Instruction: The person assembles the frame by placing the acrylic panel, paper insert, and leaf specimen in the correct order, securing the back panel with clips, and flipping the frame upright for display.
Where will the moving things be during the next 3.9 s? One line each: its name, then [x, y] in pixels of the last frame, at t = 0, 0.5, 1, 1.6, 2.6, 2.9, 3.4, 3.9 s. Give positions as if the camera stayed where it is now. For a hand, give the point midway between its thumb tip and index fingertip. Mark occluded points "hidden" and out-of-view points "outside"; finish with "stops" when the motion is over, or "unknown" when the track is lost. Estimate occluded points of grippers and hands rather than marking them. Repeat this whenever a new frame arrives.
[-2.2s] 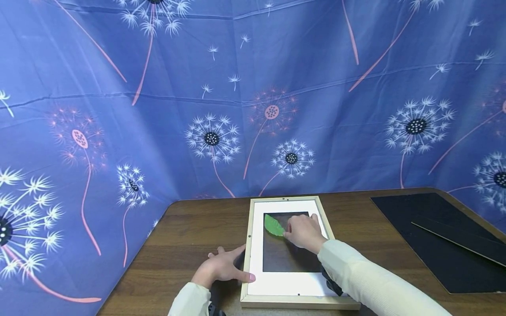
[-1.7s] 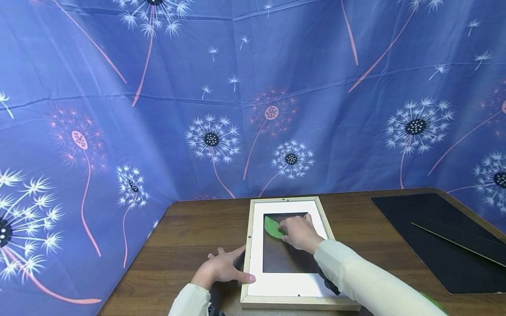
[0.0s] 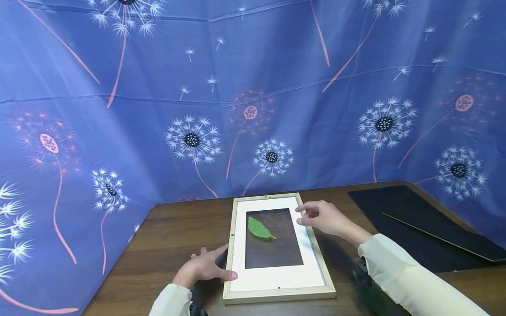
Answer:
small dark green leaf: hidden [370, 297] [370, 297] [370, 297] [370, 297] [370, 297] [362, 288] [358, 283]
right hand: [301, 219] [328, 223] [347, 229] [370, 247] [381, 296] [380, 305] [374, 298] [380, 303]

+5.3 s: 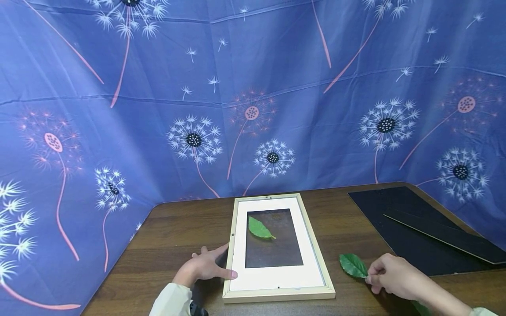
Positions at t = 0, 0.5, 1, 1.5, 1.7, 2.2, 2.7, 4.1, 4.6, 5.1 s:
small dark green leaf: [353, 266] [346, 246] [334, 232] [318, 220] [310, 215] [292, 214] [282, 213] [272, 220] stops
right hand: [376, 285] [366, 264] [351, 250] [334, 236] [326, 234] [310, 229] [299, 227] [287, 230] [291, 225] [301, 218]

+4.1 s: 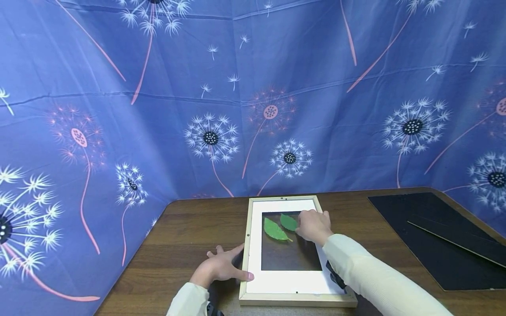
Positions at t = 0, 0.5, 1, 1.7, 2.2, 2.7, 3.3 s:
right hand: [305, 234] [309, 228] [321, 221] [347, 218] [374, 227] [399, 240] [430, 256]

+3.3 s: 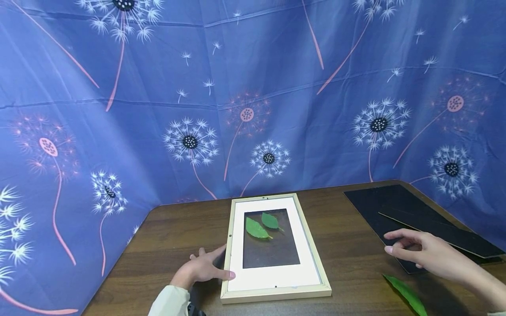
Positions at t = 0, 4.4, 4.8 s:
long light green leaf: [406, 295] hidden [353, 244]

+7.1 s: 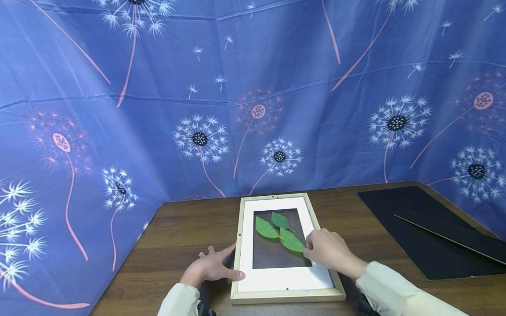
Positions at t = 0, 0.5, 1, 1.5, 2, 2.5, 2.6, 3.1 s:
right hand: [315, 258] [312, 261] [309, 256] [310, 254] [328, 239] [350, 233] [353, 232] [362, 230]

